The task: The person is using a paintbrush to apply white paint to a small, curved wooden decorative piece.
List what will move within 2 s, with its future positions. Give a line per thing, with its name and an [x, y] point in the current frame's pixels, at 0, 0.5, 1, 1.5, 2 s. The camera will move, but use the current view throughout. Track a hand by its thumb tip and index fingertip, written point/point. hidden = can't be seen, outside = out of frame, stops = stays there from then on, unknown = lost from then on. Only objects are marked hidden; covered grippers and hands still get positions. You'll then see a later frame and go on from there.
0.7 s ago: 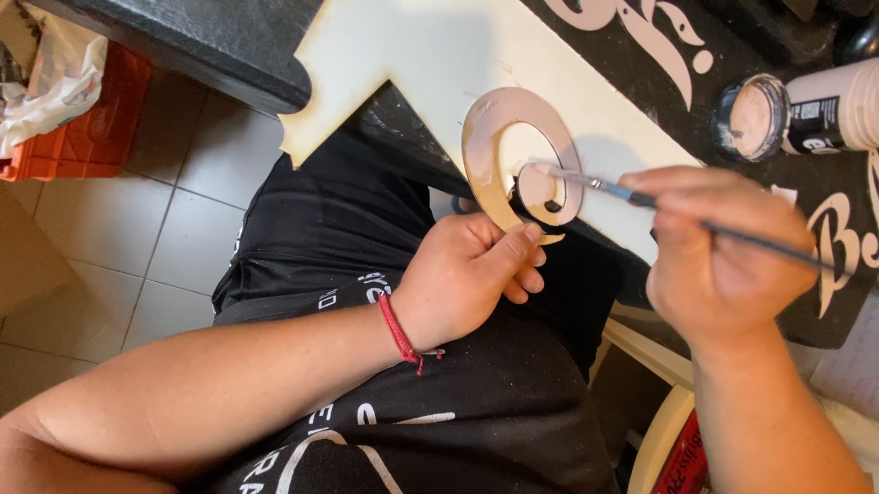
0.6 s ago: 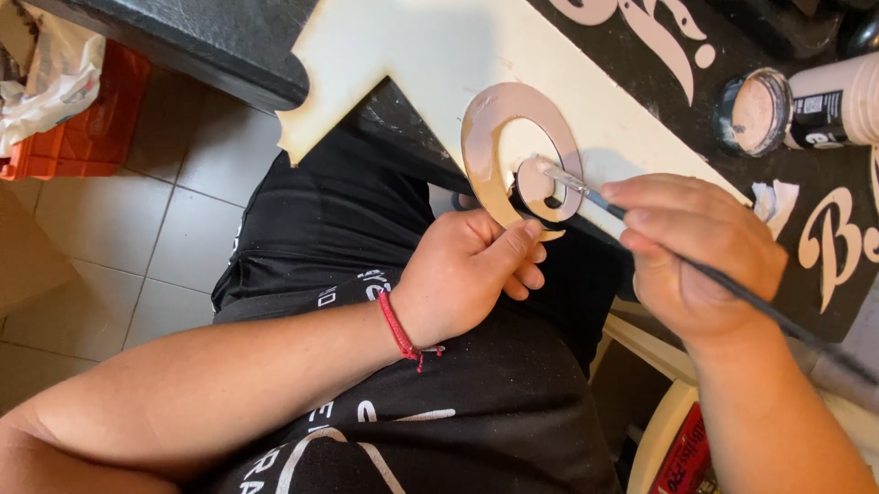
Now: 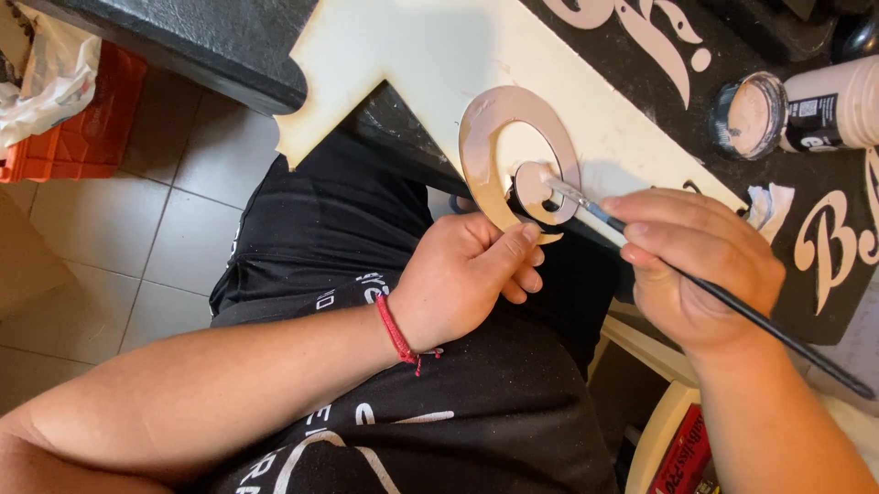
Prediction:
black-handled paintbrush: [694, 279] [724, 170] [718, 148] [706, 146] [700, 120]
right hand: [626, 243]/[630, 235] [679, 157]/[680, 150] [710, 129]/[709, 132] [671, 140]/[668, 142] [676, 103]/[687, 107]

